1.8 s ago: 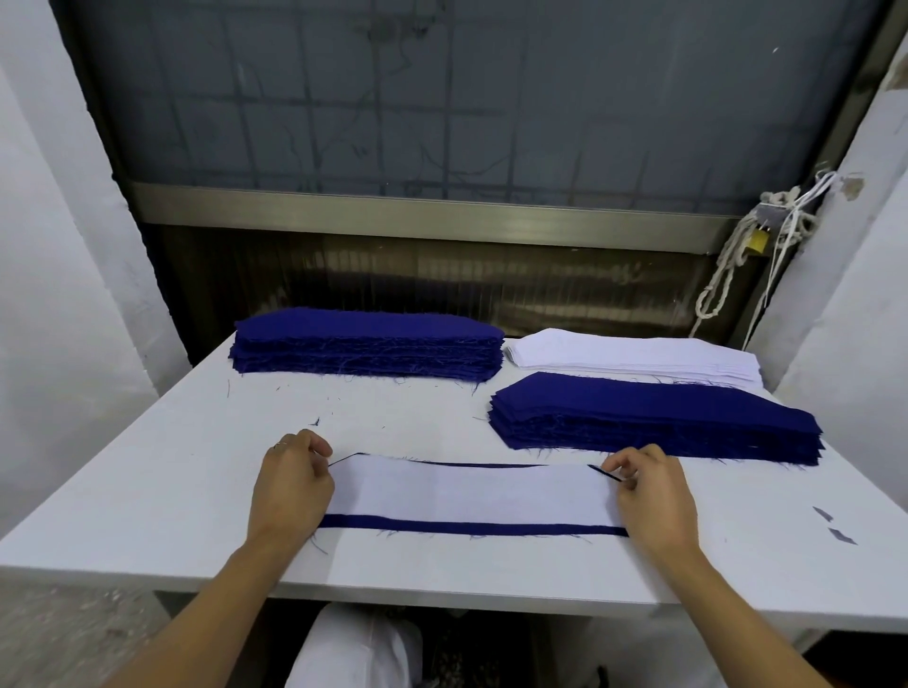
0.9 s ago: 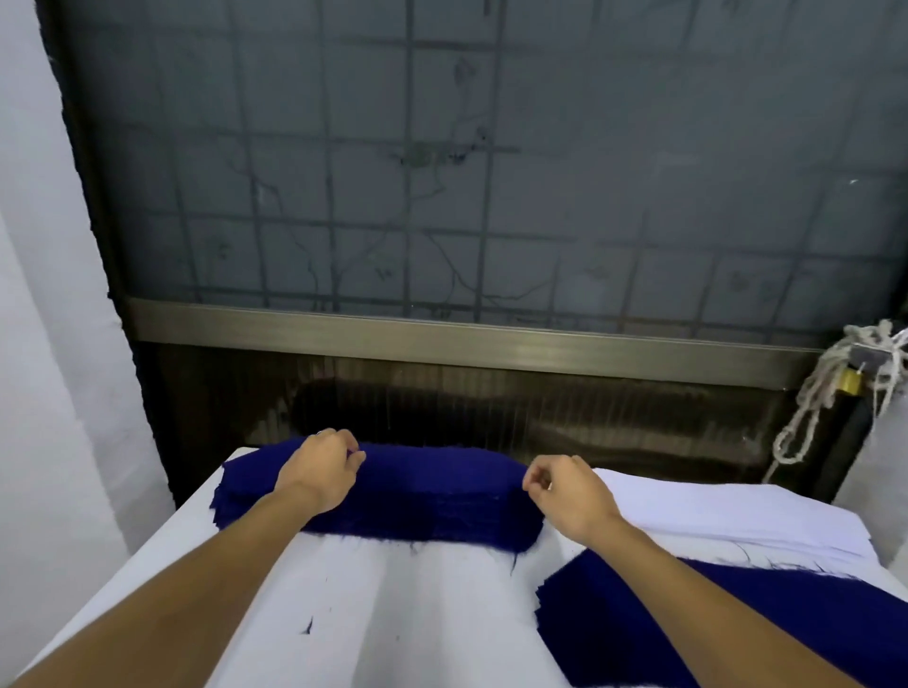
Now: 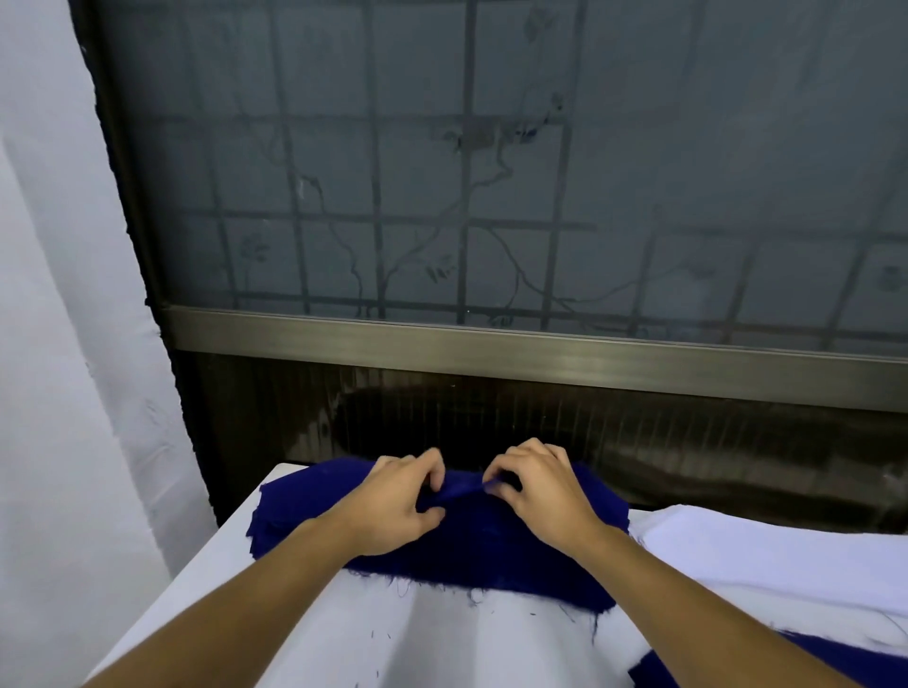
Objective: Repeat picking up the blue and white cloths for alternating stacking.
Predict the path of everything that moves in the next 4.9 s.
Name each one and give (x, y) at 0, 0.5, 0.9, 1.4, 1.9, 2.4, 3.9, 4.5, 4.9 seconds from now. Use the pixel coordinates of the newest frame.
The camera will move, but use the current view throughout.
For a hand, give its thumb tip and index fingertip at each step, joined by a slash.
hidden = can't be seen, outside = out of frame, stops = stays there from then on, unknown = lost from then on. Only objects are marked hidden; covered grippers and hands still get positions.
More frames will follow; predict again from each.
blue cloth piece: (454, 492) (471, 480) (537, 510) outside outside outside outside outside outside
left hand: (440, 505)/(438, 489) (373, 451)/(371, 441) (350, 450)/(361, 470) (345, 589)/(367, 632) outside outside (604, 636)/(640, 641) (660, 642)/(666, 638) (634, 623)/(641, 628)
right hand: (491, 479)/(482, 470) (587, 478)/(588, 473) (716, 502)/(706, 503) outside outside outside outside outside outside

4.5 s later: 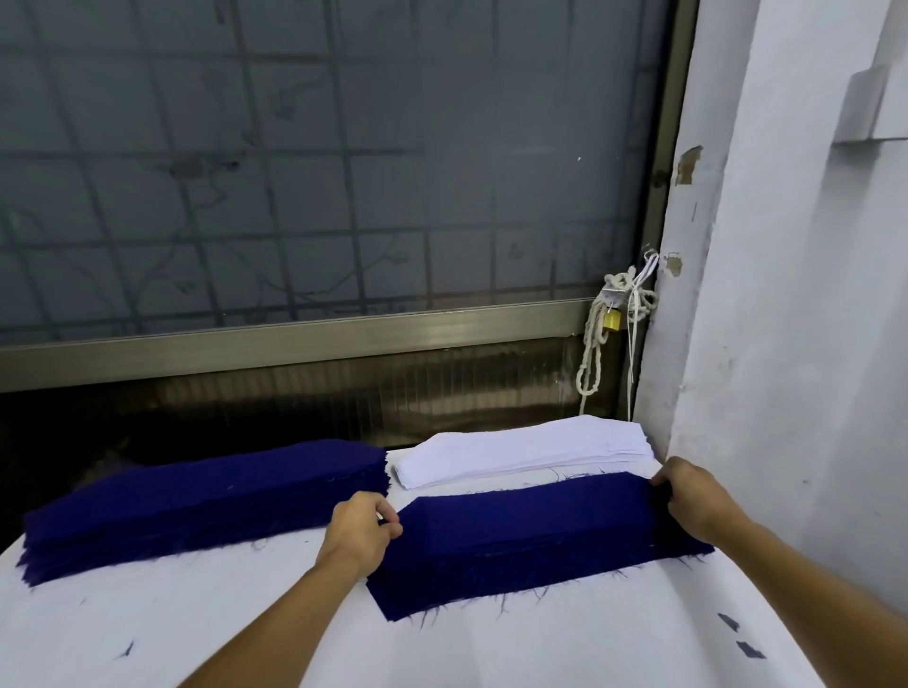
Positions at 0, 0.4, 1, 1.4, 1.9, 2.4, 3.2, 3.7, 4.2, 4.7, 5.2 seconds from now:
blue cloth piece: (213, 482) (213, 482) (213, 482) (213, 482) (253, 466) (243, 465) (284, 470) (336, 477) (374, 577) outside outside
left hand: (391, 526)/(394, 521) (371, 518)/(375, 520) (242, 460)/(241, 454) (242, 469)/(236, 473) (248, 476)/(247, 472) (231, 476)/(227, 457) (180, 459)/(172, 464) (203, 474)/(180, 499) (185, 574)/(185, 599) outside outside
right hand: (678, 495)/(656, 484) (651, 480)/(644, 467) (417, 451)/(404, 453) (345, 441)/(335, 439) (281, 467)/(281, 434) (262, 473)/(255, 461) (371, 433)/(377, 454) (465, 424)/(464, 429) (513, 530)/(508, 534) (520, 621)/(520, 637) (532, 628)/(522, 627)

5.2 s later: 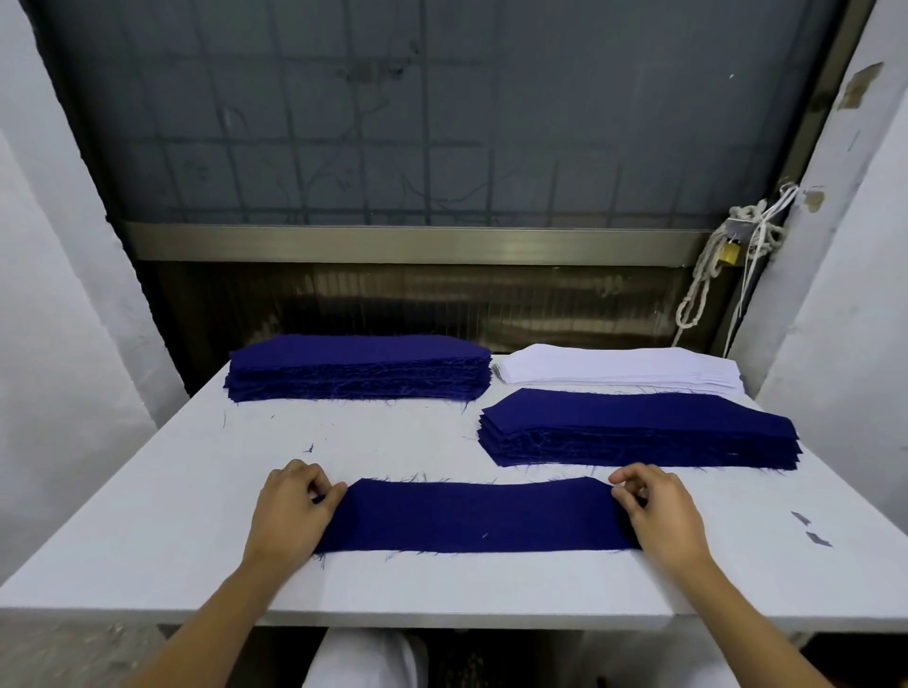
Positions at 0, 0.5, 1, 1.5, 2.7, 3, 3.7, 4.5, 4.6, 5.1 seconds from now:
white cloth piece: (620, 365) (620, 365) (620, 365) (632, 324) (528, 291) (490, 306) (473, 370) (474, 507) (474, 509) (479, 513)
left hand: (338, 487)/(326, 506) (368, 456)/(362, 442) (506, 342)/(502, 345) (532, 352)/(524, 350) (440, 274)/(445, 292) (364, 283)/(372, 304) (341, 361)/(340, 370) (328, 482)/(327, 478) (329, 485)/(331, 484) (330, 489)/(334, 487)
right hand: (618, 490)/(612, 486) (637, 455)/(621, 450) (609, 361)/(604, 360) (572, 358)/(576, 360) (577, 334)/(579, 336) (584, 339)/(590, 348) (600, 360)/(589, 386) (607, 486)/(628, 512) (608, 489)/(627, 509) (621, 497)/(621, 491)

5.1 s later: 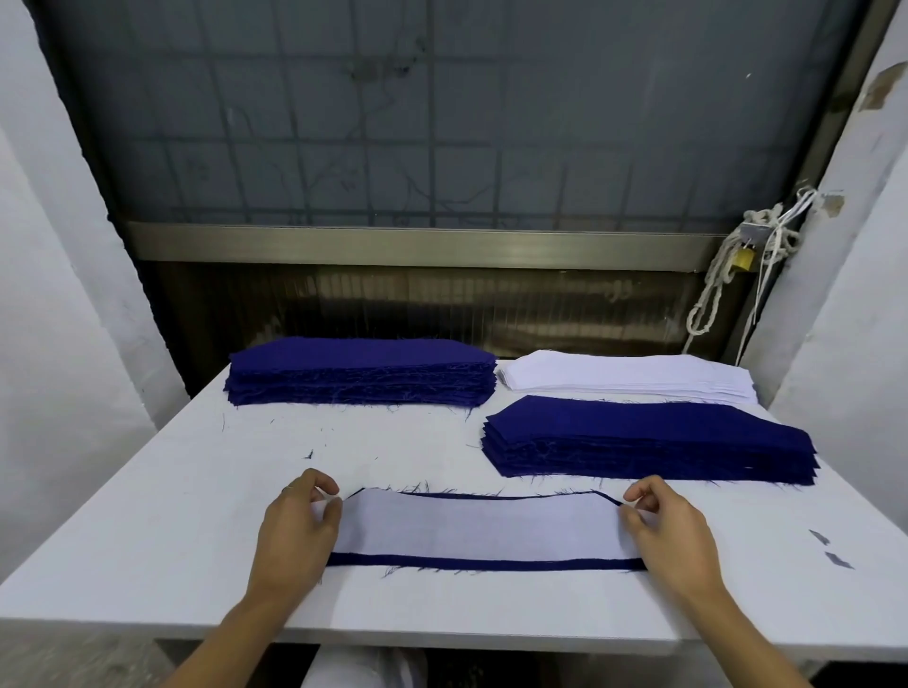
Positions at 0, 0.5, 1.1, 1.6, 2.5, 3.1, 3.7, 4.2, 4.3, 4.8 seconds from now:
white cloth piece: (482, 526) (484, 526) (487, 491) stops
white cloth piece: (627, 372) (627, 372) (627, 372) (627, 372) (622, 359) (566, 318) (495, 336) (478, 367) (478, 372) (473, 393)
left hand: (329, 498)/(332, 496) (328, 504)/(335, 492) (420, 396)/(426, 385) (524, 348)/(519, 347) (546, 341)/(532, 349) (508, 289)/(513, 301) (386, 292)/(390, 314) (350, 338)/(344, 355) (348, 351)/(340, 360) (353, 363)/(353, 368)
right hand: (629, 511)/(631, 505) (631, 512)/(618, 513) (624, 410)/(614, 411) (576, 359)/(576, 359) (562, 346)/(566, 320) (577, 322)/(580, 322) (576, 345)/(571, 370) (573, 354)/(578, 380) (573, 353)/(572, 374) (574, 362)/(581, 396)

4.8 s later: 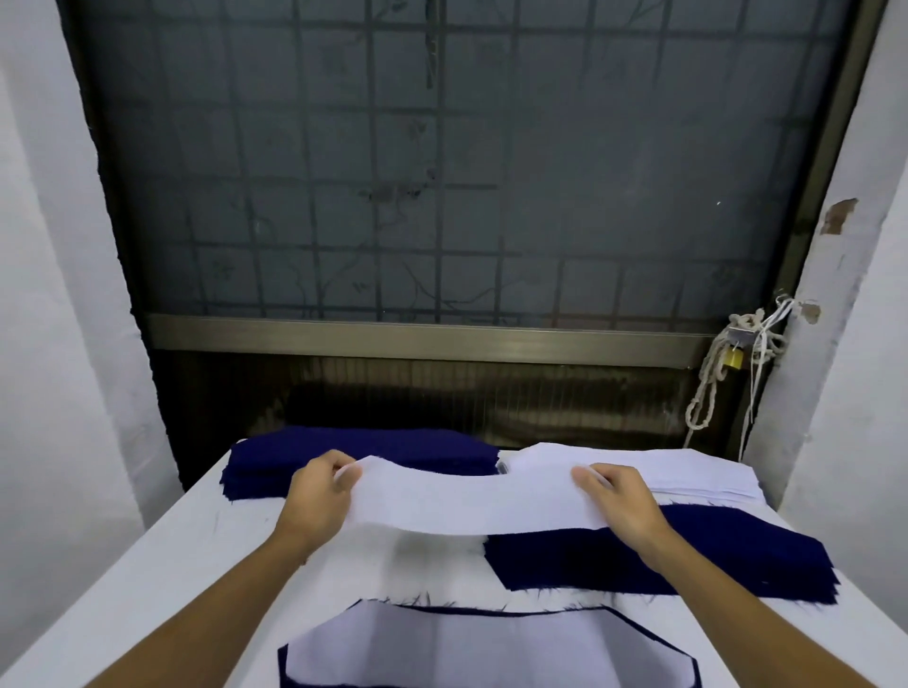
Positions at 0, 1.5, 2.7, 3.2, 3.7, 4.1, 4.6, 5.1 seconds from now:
white cloth piece: (475, 502) (482, 652) hidden hidden hidden (481, 645) stops
blue cloth piece: (366, 443) (366, 443) (372, 447) (390, 434) (414, 433) (457, 469) (486, 493) (501, 517)
left hand: (355, 467)/(354, 472) (326, 612)/(323, 604) (349, 452)/(346, 453) (379, 423)/(374, 430) (406, 421)/(386, 427) (393, 451)/(380, 456) (376, 464)/(370, 481) (357, 486)/(365, 505)
right hand: (577, 470)/(585, 505) (653, 630)/(636, 635) (438, 442)/(444, 425) (398, 438)/(399, 430) (427, 420)/(436, 424) (519, 454)/(523, 460) (611, 478)/(609, 493) (641, 492)/(634, 499)

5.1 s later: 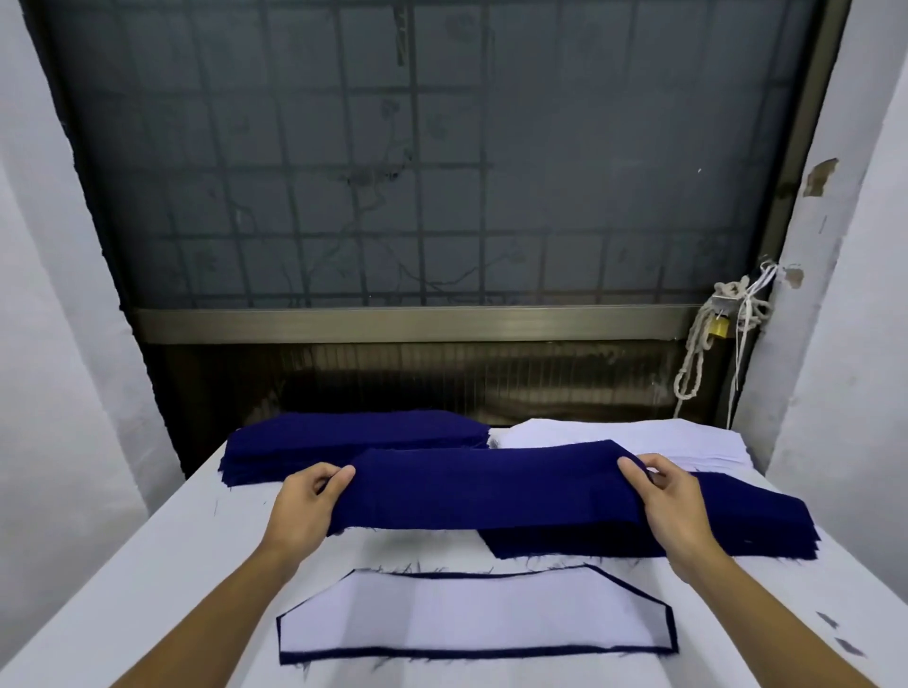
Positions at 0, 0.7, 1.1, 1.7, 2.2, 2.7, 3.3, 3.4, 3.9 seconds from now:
blue cloth piece: (485, 488) (473, 599) (474, 615) (476, 616) (474, 619) (472, 612) (567, 491) (594, 484) (626, 491)
left hand: (347, 465)/(355, 483) (327, 567)/(321, 586) (326, 582)/(314, 602) (332, 588)/(309, 611) (340, 591)/(327, 584) (310, 604)/(335, 602) (435, 467)/(456, 463) (462, 460)/(479, 454) (498, 474)/(507, 471)
right hand: (623, 459)/(617, 466) (624, 563)/(618, 558) (620, 576)/(619, 572) (609, 587)/(624, 580) (609, 594)/(622, 598) (636, 592)/(632, 565) (732, 487)/(700, 482) (747, 486)/(715, 470) (780, 497)/(757, 484)

